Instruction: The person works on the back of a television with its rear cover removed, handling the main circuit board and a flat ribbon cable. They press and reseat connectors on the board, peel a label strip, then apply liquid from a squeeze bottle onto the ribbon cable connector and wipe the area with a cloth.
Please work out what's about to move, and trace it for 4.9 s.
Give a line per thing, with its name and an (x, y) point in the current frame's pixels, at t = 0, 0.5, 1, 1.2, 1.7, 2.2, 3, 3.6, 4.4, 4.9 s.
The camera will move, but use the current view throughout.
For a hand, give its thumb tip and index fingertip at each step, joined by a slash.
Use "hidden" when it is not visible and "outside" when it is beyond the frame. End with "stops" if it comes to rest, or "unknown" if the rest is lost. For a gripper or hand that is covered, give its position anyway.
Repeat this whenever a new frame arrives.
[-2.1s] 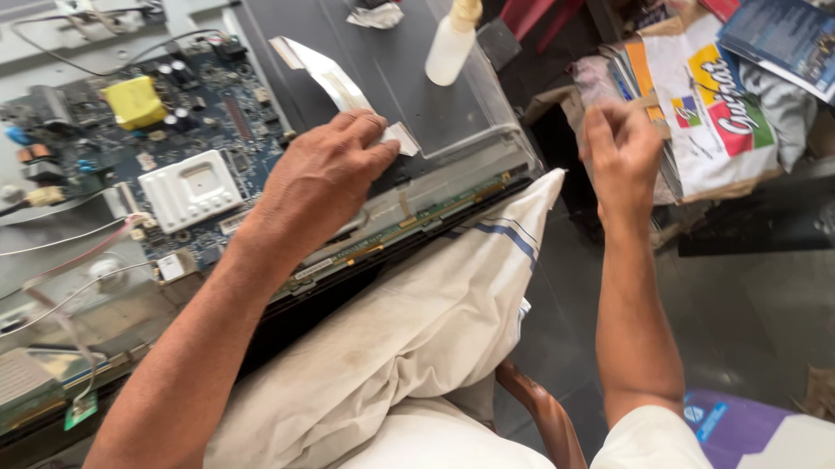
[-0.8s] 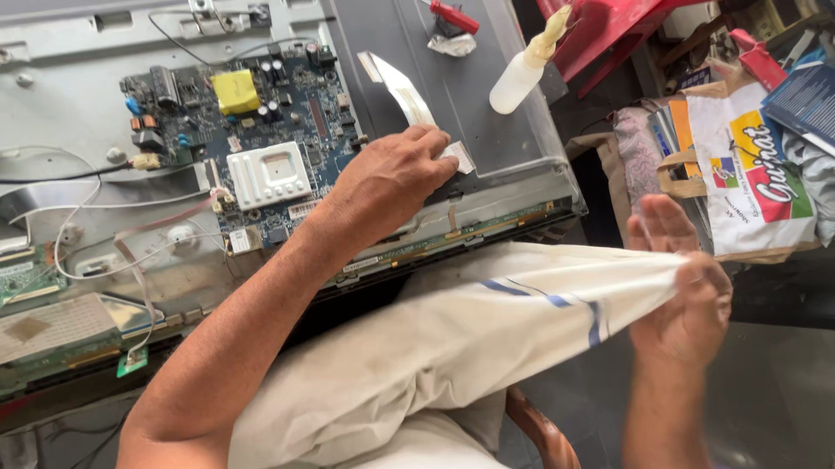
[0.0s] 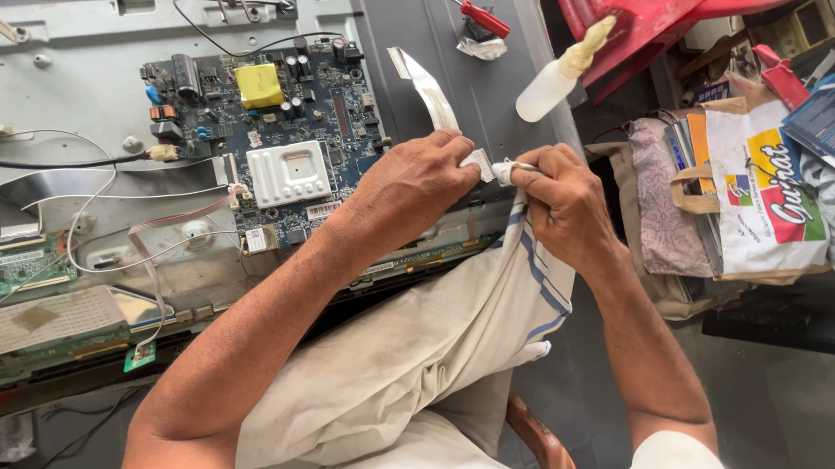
right hand: (531, 185)/(511, 171) (530, 185)/(510, 171) (528, 184)/(505, 170) (525, 180)/(504, 166) (528, 186)/(504, 169) (526, 188)/(504, 171) (521, 188)/(499, 170) (521, 199)/(500, 175) (515, 197)/(509, 180) (508, 191)/(492, 171)

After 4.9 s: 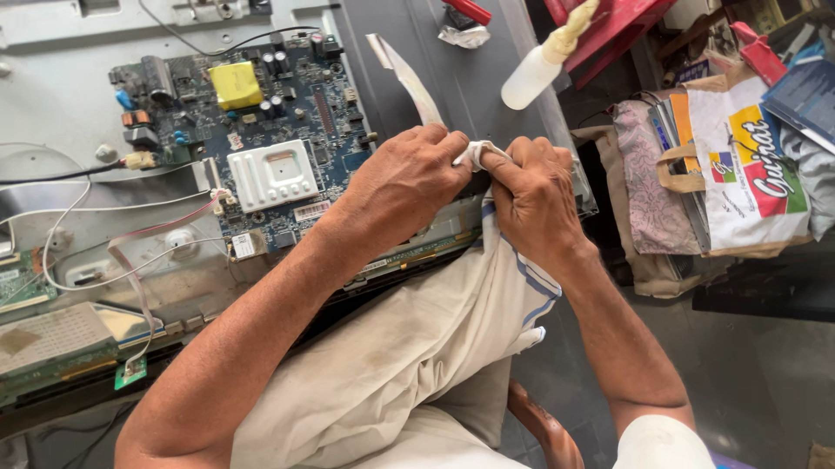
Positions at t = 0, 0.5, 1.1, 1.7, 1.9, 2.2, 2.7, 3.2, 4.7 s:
right hand: (497, 178)/(479, 158) (504, 185)/(484, 168) (501, 180)/(481, 163) (509, 193)/(493, 178) (510, 190)/(491, 172) (509, 187)/(491, 169) (514, 186)/(497, 169) (505, 185)/(485, 164) (503, 178)/(485, 159)

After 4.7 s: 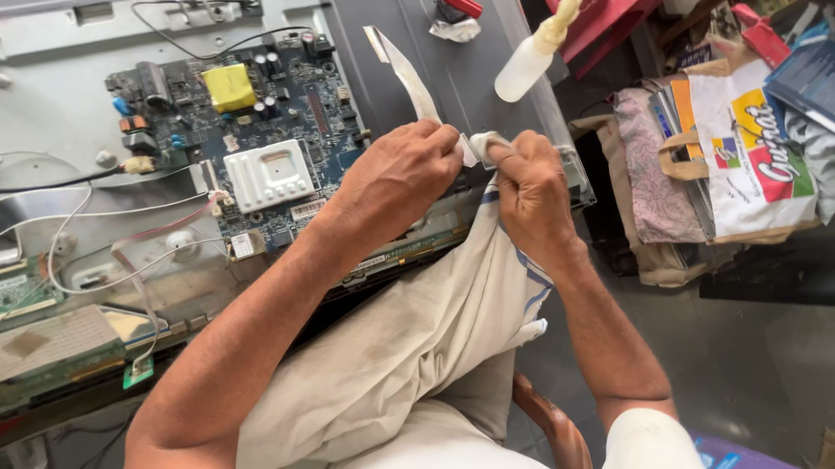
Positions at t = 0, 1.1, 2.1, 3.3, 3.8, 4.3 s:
white flat ribbon cable: (417, 91) (412, 97) (407, 105) (388, 133) (389, 134) (383, 156)
left hand: (431, 174)/(444, 160) (435, 176)/(447, 156) (434, 181)/(451, 161) (440, 197)/(449, 163) (441, 190)/(451, 159) (430, 215)/(440, 171)
right hand: (500, 167)/(482, 149) (496, 162)/(478, 141) (515, 160)/(500, 142) (504, 163)/(491, 143) (487, 176)/(474, 157) (495, 168)/(487, 143)

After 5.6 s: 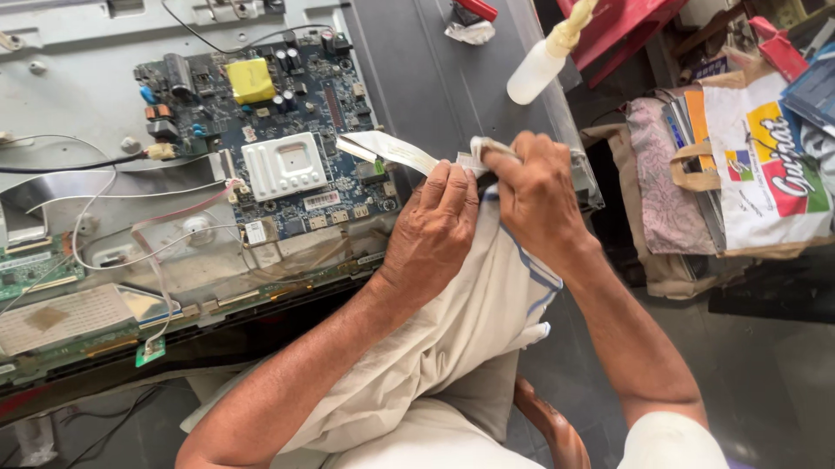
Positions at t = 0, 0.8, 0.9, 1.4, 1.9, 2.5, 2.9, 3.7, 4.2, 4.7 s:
white cloth with blue stripes: (433, 332) (435, 332) (437, 332) (441, 321) (450, 311) stops
white flat ribbon cable: (411, 155) (415, 156) (415, 155) (406, 143) stops
squeeze bottle with yellowish nozzle: (541, 66) (541, 66) (541, 66) (541, 66) (541, 66) (542, 52) (552, 94) (549, 95) (547, 91) (541, 87)
left hand: (456, 214)/(466, 171) (452, 211)/(469, 169) (452, 209)/(468, 168) (445, 194)/(460, 153) (443, 192)/(460, 151) stops
right hand: (502, 174)/(483, 156) (587, 223)/(583, 198) (591, 214)/(589, 191) (545, 133)/(567, 138) (571, 109)/(599, 113) (505, 66)/(528, 29) (540, 110)/(533, 64) (554, 107)/(530, 71) (552, 101)/(529, 70) (549, 95)/(526, 67)

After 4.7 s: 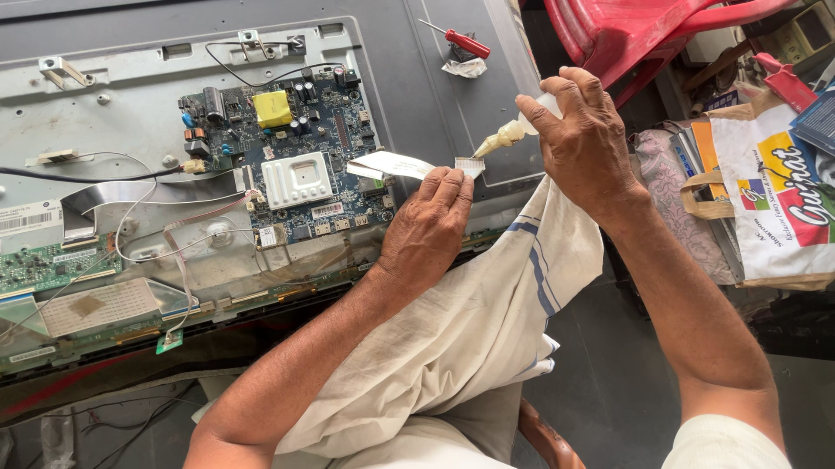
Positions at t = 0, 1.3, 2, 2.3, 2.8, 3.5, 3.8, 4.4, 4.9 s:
squeeze bottle with yellowish nozzle: (532, 119) (529, 114) (529, 113) (534, 115) (550, 99) (523, 95) stops
right hand: (545, 127)/(521, 102) (542, 121)/(518, 99) (542, 118)/(519, 99) (547, 119)/(525, 102) (526, 116)/(543, 84) (502, 112)/(522, 89) (552, 126)/(576, 100) (609, 200)/(604, 191) (548, 156)/(544, 160)

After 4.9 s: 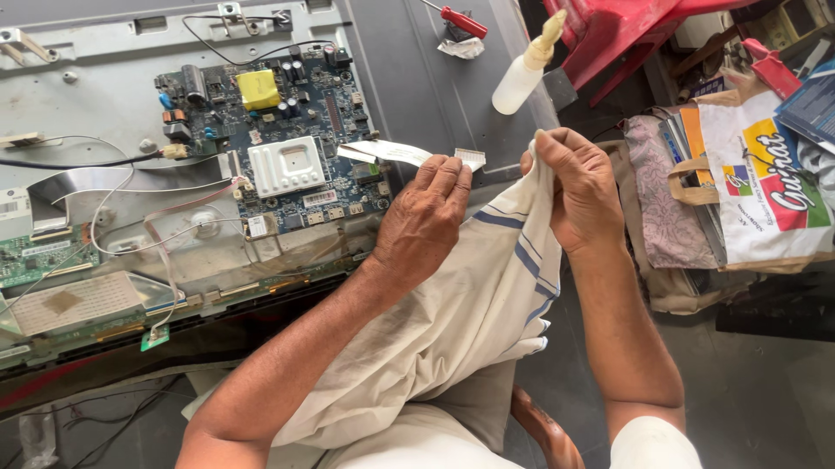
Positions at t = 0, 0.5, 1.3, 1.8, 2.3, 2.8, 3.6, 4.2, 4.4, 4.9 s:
right hand: (545, 140)/(541, 144) (494, 161)/(479, 146) (499, 165)/(478, 145) (502, 167)/(477, 146) (505, 171)/(475, 146) (506, 170)/(476, 150) (509, 143)/(490, 128) (493, 154)/(479, 140) (492, 158)/(473, 138) (492, 167)/(469, 140)

